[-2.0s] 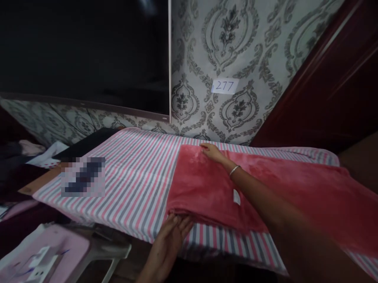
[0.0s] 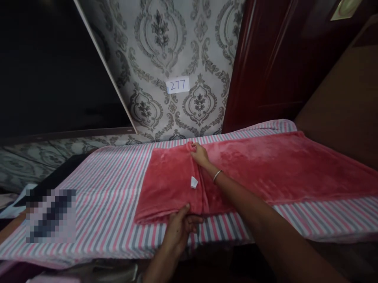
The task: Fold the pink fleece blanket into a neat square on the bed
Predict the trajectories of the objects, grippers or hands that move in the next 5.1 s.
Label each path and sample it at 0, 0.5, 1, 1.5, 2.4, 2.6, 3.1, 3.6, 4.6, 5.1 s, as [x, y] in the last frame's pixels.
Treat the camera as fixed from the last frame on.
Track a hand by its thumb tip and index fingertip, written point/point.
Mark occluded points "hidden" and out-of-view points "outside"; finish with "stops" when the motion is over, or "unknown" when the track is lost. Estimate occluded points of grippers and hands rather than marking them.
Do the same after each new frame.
left hand: [195, 202]/[191, 210] [207, 220]/[211, 218] [210, 211]/[213, 195] [207, 201]/[214, 195] [193, 189]/[197, 180] [198, 197]/[196, 180] [204, 203]/[203, 189] [167, 170]/[165, 161] [168, 156]/[168, 151] [171, 156]/[168, 151]
right hand: [192, 153]/[189, 147] [194, 152]/[196, 155] [194, 152]/[198, 155] [195, 149]/[198, 153] [193, 149]/[193, 141] [184, 154]/[185, 145] [187, 157]/[189, 150] [168, 156]/[166, 149] [184, 155]/[187, 149] [185, 154]/[188, 148]

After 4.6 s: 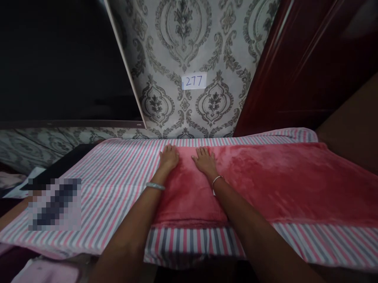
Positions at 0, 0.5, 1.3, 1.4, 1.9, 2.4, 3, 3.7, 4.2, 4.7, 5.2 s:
left hand: [176, 154]/[176, 149] [179, 155]/[176, 149] [180, 154]/[176, 149] [180, 154]/[176, 149] [167, 191]/[170, 176] [171, 205]/[173, 188] [170, 204]/[173, 190] [172, 174]/[175, 163] [180, 173]/[179, 163] [178, 154]/[177, 148] [181, 156]/[179, 149]
right hand: [193, 155]/[196, 149] [194, 154]/[197, 148] [201, 178]/[207, 166] [202, 179]/[208, 167] [182, 187]/[184, 172] [197, 205]/[202, 185] [224, 194]/[232, 177] [186, 174]/[182, 163] [193, 168]/[197, 158] [187, 154]/[185, 148] [196, 153]/[198, 147]

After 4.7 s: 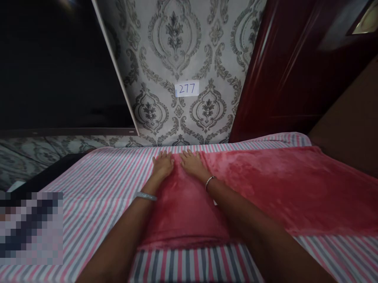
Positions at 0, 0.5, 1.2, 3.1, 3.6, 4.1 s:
pink fleece blanket: [257, 193] [257, 193] [257, 193] [221, 176] hidden hidden
left hand: [172, 162]/[172, 156] [176, 164]/[174, 157] [176, 163]/[173, 156] [222, 200]/[235, 190] [253, 211]/[275, 207] [256, 207]/[264, 197]
right hand: [182, 162]/[180, 155] [191, 160]/[194, 154] [181, 187]/[184, 172] outside unknown

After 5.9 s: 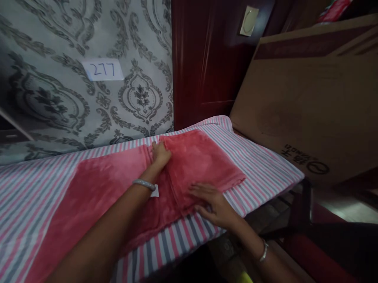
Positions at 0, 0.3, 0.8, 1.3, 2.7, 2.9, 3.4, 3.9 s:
right hand: [197, 200]/[188, 188] [208, 148]/[208, 138] [203, 158]/[204, 149] [192, 158]/[190, 149] [192, 143]/[188, 136] [179, 141]/[174, 135] [194, 137]/[195, 134] [198, 135]/[199, 130]

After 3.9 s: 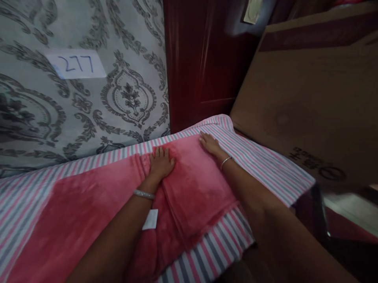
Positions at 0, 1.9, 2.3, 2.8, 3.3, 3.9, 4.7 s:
pink fleece blanket: [146, 208] [146, 208] [154, 208] [153, 216] outside [108, 228] [107, 232]
left hand: [172, 158]/[166, 149] [141, 177]/[134, 165] [147, 177]/[141, 166] [194, 249]/[193, 215] [180, 244]/[184, 223] [13, 258]/[48, 236] [42, 249]/[42, 239]
right hand: [198, 140]/[199, 134] [234, 182]/[228, 175] [233, 181]/[228, 173] [236, 180]/[237, 177] [209, 160]/[211, 155] outside [157, 217]/[161, 201]

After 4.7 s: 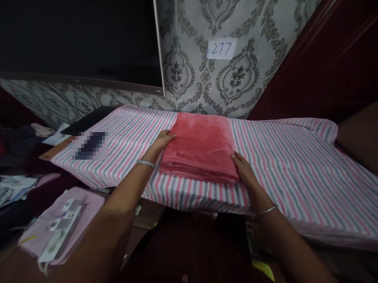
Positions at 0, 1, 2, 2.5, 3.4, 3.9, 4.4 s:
pink fleece blanket: [200, 147] [200, 144] [230, 163] [232, 159] [209, 158] stops
left hand: [180, 136]/[176, 134] [180, 136]/[179, 134] [196, 134]/[193, 137] [201, 128]/[195, 130] [216, 189]/[227, 174] stops
right hand: [231, 153]/[229, 151] [227, 155]/[226, 145] [281, 161]/[273, 158] [277, 148]/[283, 135] [209, 158]/[198, 149] [212, 140]/[207, 130] [214, 132]/[213, 126]

